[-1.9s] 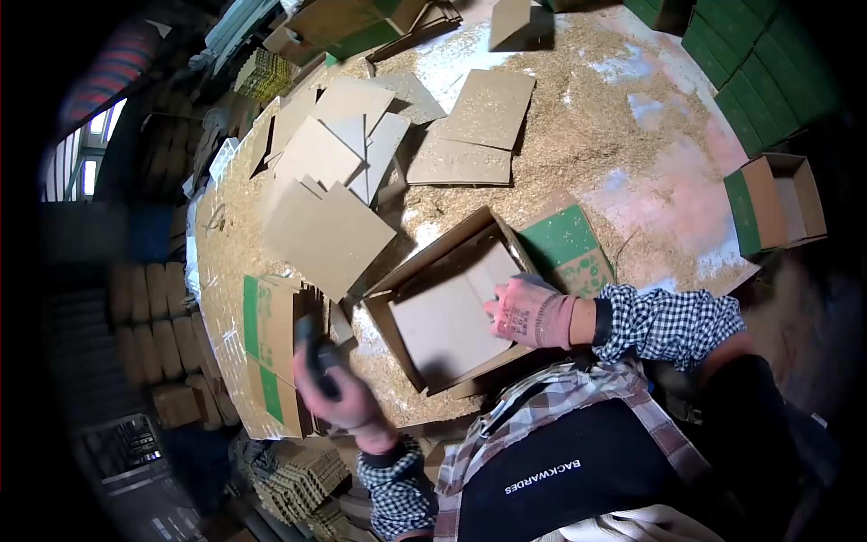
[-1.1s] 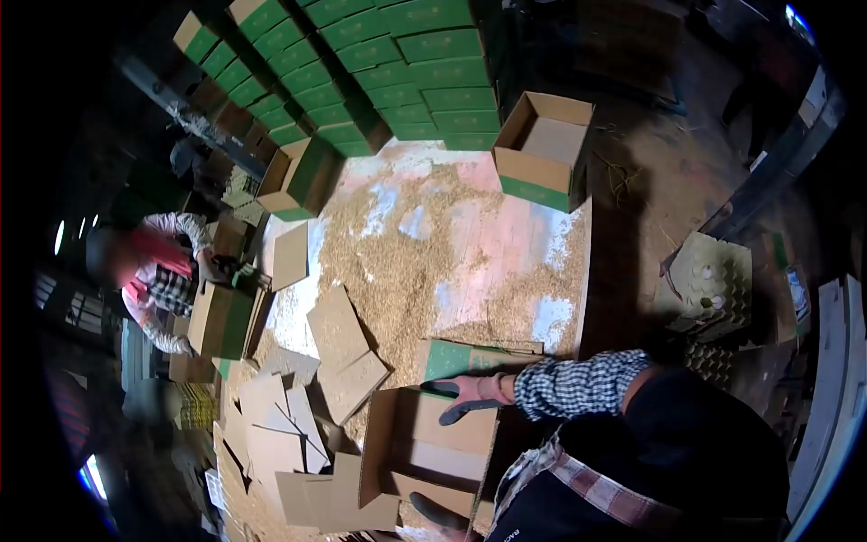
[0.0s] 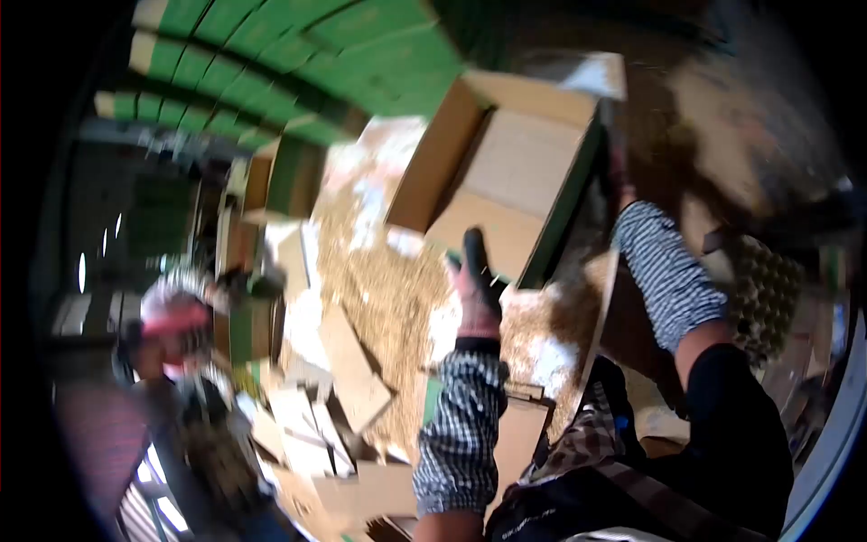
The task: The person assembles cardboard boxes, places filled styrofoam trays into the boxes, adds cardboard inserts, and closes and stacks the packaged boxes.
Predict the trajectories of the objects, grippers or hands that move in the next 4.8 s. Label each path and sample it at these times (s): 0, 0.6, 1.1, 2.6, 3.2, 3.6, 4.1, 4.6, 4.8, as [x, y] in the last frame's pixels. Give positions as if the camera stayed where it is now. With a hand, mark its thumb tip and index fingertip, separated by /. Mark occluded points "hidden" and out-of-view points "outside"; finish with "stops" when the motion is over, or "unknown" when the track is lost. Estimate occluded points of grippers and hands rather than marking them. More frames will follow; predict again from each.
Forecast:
green and brown cardboard box: [515, 427] [464, 440] [424, 522] [443, 460] [441, 451] [434, 394] [384, 534] [397, 483] [398, 480]
green and brown cardboard box: hidden hidden hidden hidden hidden hidden [435, 480] [425, 499] [425, 499]
stack of flattened boxes: outside outside outside outside outside [448, 523] [444, 492] stops
left hand: [471, 238]/[473, 231] [513, 478]/[474, 465] outside outside outside outside [500, 516]/[496, 511] outside outside
right hand: [588, 120]/[584, 116] [486, 424]/[463, 399] [375, 500]/[360, 469] [458, 446]/[430, 435] [464, 423]/[437, 413] [478, 356]/[473, 353] [370, 458]/[337, 446] [413, 418]/[371, 408] [423, 421]/[378, 412]

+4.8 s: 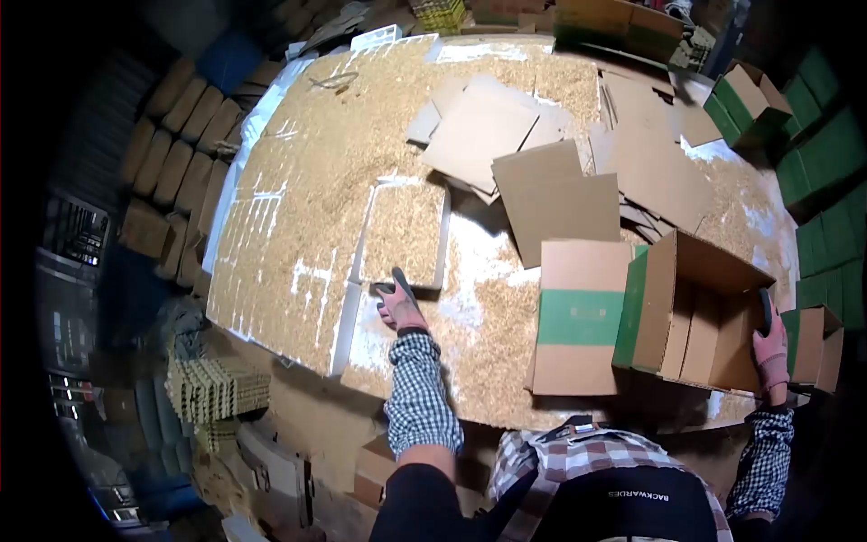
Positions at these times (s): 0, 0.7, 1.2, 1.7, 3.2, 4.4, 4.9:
green and brown cardboard box: [695, 312] [724, 443] [717, 380] [688, 321] [738, 339] [826, 356] [826, 356]
green and brown cardboard box: [585, 318] [585, 318] [585, 318] [585, 318] [585, 318] [705, 314] [675, 350]
filled styrofoam tray: [404, 237] [704, 301] [687, 314] [676, 328] hidden hidden hidden
cardboard insert sheet: [536, 169] [536, 169] [536, 169] [527, 175] [756, 363] [851, 385] hidden
left hand: [391, 282]/[365, 288] [674, 369]/[691, 327] [654, 335]/[638, 323] [540, 206]/[539, 184] [698, 328]/[690, 325] [677, 432]/[710, 396] [637, 393]/[677, 373]
right hand: [752, 339]/[763, 299] [741, 326]/[751, 278] [756, 341]/[760, 291] [740, 338]/[747, 324] [754, 357]/[763, 314] [787, 367]/[802, 339] [744, 296]/[791, 255]

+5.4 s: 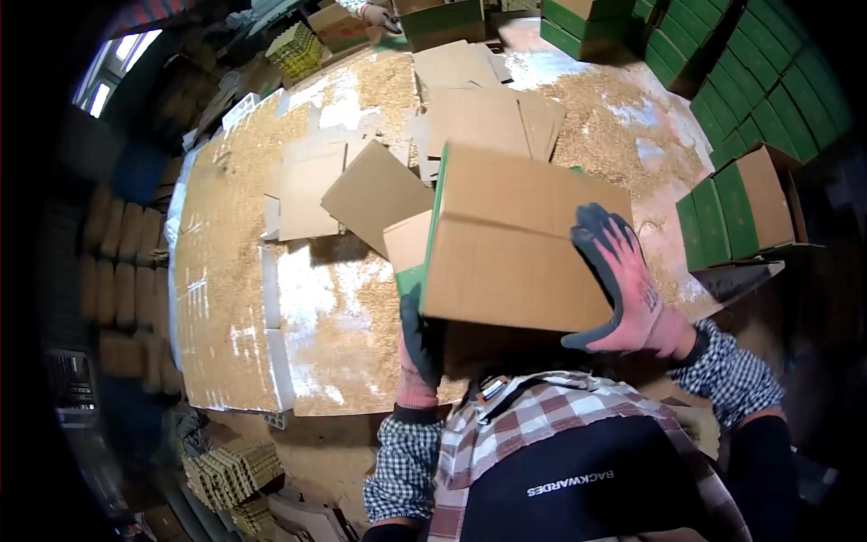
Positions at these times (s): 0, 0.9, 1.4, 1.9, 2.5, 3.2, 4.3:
green and brown cardboard box: [522, 251] [458, 284] [484, 235] [506, 326] [479, 227] [482, 228] [539, 233]
filled styrofoam tray: [251, 369] [256, 371] [284, 331] [476, 217] [494, 243] [494, 243] hidden
cardboard insert sheet: [314, 187] [314, 187] [314, 187] [314, 187] [314, 187] [271, 159] [520, 232]
left hand: [419, 301]/[410, 271] [261, 404]/[266, 404] [252, 393]/[260, 370] [408, 278]/[394, 225] [304, 226]/[266, 211] [233, 194]/[227, 184] [450, 197]/[458, 178]
right hand: [570, 341]/[573, 233] [593, 267]/[571, 224] [596, 238]/[581, 188] [572, 252]/[566, 182] [567, 248]/[569, 225] [575, 226]/[562, 198] [596, 206]/[596, 180]

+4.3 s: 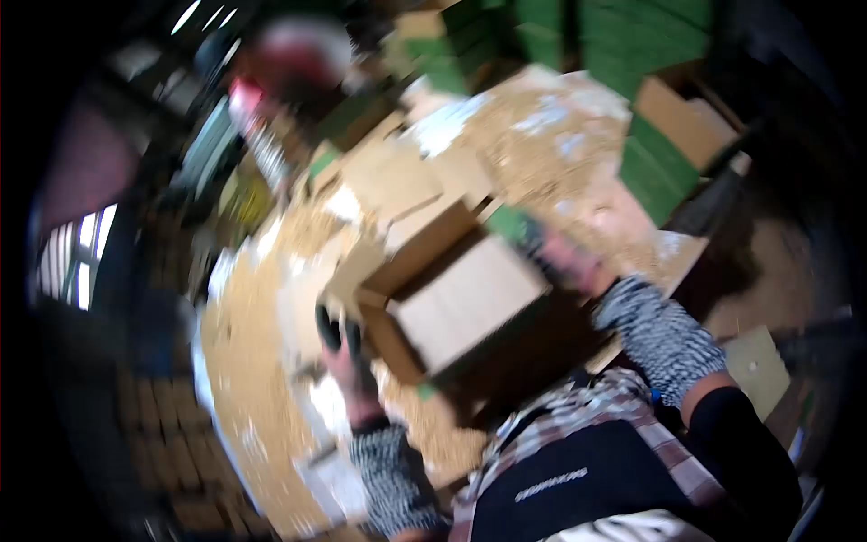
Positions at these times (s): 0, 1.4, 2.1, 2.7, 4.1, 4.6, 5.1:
green and brown cardboard box: [467, 305] [703, 96] stops
green and brown cardboard box: hidden [500, 291] [478, 305] [475, 332] [456, 337] [466, 329] [492, 385]
filled styrofoam tray: [284, 426] [284, 426] [284, 426] [284, 426] [282, 427] [341, 435] [424, 324]
left hand: [374, 322]/[377, 301] [541, 378]/[528, 338] [451, 443]/[455, 400] [436, 467]/[441, 415] [283, 448]/[296, 457] [329, 483]/[336, 464] [378, 379]/[365, 354]
right hand: [510, 252]/[506, 224] [599, 258]/[588, 240] [568, 208]/[557, 165] [462, 276]/[430, 230] [517, 277]/[483, 255] [534, 265]/[508, 234] [539, 291]/[503, 231]

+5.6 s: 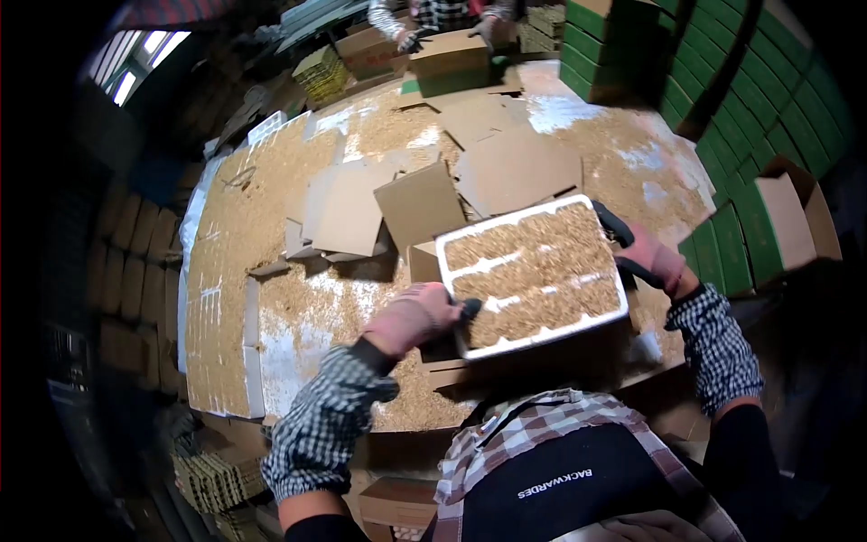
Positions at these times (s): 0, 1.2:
green and brown cardboard box: [535, 332] [561, 304]
filled styrofoam tray: [531, 275] [569, 289]
cardboard insert sheet: [352, 210] [465, 169]
left hand: [465, 316]/[444, 309] [410, 221]/[404, 203]
right hand: [601, 257]/[589, 214] [562, 175]/[543, 163]

